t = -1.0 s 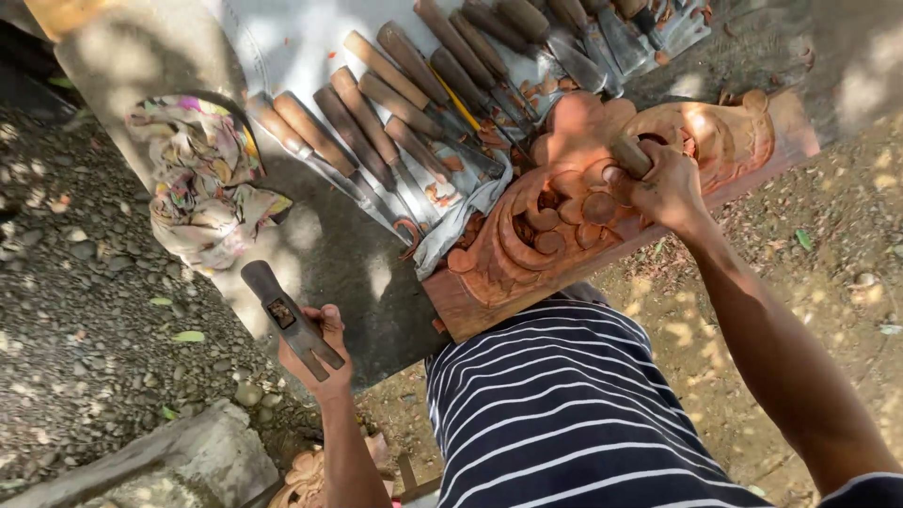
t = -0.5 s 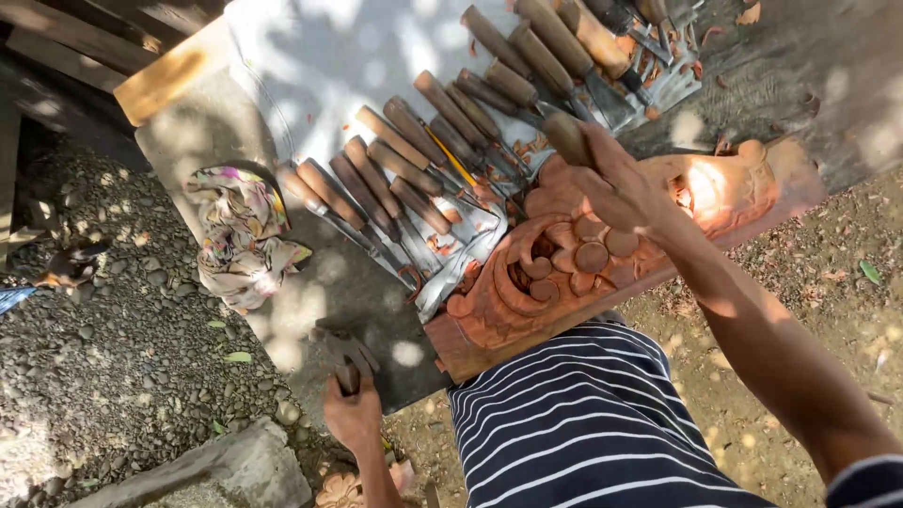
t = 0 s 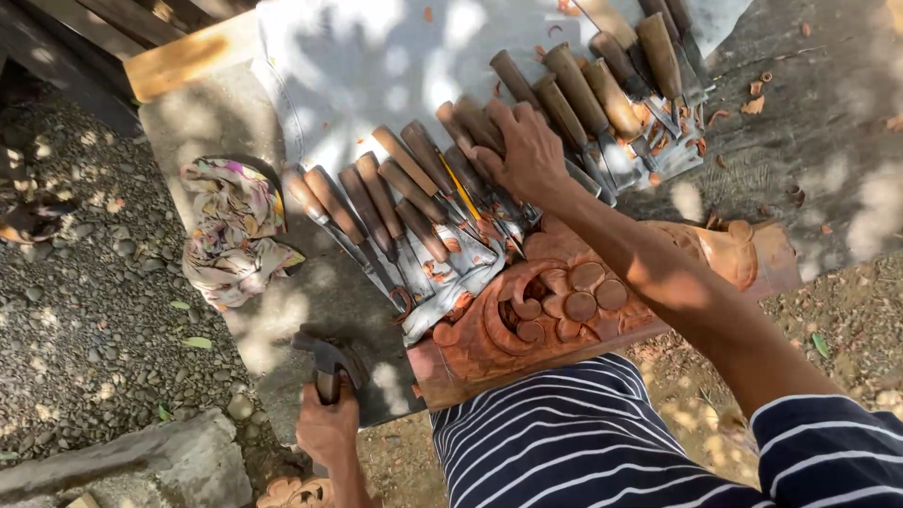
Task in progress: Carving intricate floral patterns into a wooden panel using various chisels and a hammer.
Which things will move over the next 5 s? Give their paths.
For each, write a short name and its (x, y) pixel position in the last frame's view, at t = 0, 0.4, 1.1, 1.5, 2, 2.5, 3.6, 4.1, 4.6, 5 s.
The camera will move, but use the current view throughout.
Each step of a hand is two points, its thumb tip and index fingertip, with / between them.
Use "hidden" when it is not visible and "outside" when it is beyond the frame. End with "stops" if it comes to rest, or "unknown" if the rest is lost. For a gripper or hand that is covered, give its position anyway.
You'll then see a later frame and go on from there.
claw hammer: (329, 367) (326, 371) (344, 361) (350, 350) (350, 350) (350, 350) (350, 350) (299, 315) (312, 167) (384, 190)
flat chisel with thick brown handle: (484, 131) (522, 74) stops
wide gouge with round wooden handle: (532, 136) (532, 136) (536, 130) (630, 79) (784, 156) (786, 169) (641, 247) (628, 292) (583, 283) (577, 278)
left hand: (342, 377)/(327, 387) (337, 393)/(329, 393) (351, 379)/(335, 384) (402, 312)/(353, 289) (503, 179)/(472, 129) (491, 163)/(462, 122) (347, 367)/(300, 355) (291, 355)/(286, 346) (336, 219)/(327, 206) (374, 222)/(399, 198)
right hand: (481, 150)/(494, 102) (604, 128)/(612, 119) (567, 167)/(582, 154) (633, 124)/(646, 124) (763, 213)/(773, 221) (765, 220)/(763, 227) (591, 265)/(592, 272) (575, 278)/(579, 271) (529, 255)/(538, 256) (527, 253)/(538, 250)

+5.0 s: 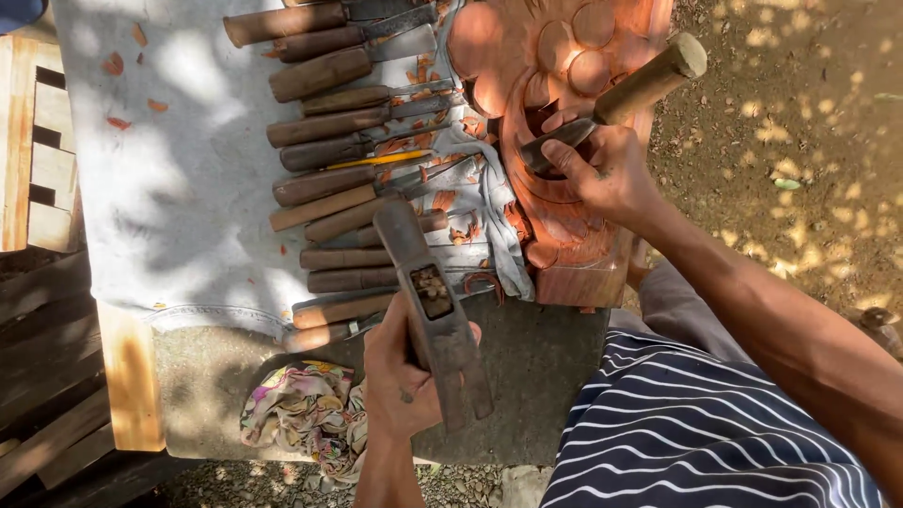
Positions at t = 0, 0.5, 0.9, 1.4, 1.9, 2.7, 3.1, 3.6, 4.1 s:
claw hammer: (435, 310) (451, 267) (597, 142) (707, 109) (675, 124) (660, 105) (678, 129) (707, 121) (821, 103)
wide gouge with round wooden handle: (624, 100) (619, 105) (646, 70) hidden hidden (611, 182) hidden hidden hidden
left hand: (472, 339)/(449, 296) (478, 301)/(449, 276) (553, 253)/(534, 162) (622, 162)/(643, 97) (626, 169)/(624, 115) (579, 217)/(567, 153) (582, 243)/(571, 187) (591, 246)/(603, 147) (650, 224)/(667, 158)
right hand: (550, 151)/(549, 134) (545, 151)/(545, 136) (544, 167)/(543, 136) (545, 185)/(551, 149) (537, 184)/(543, 151) (545, 174)/(545, 148) (562, 169)/(574, 128) (550, 177)/(564, 126) (573, 154)/(577, 128)

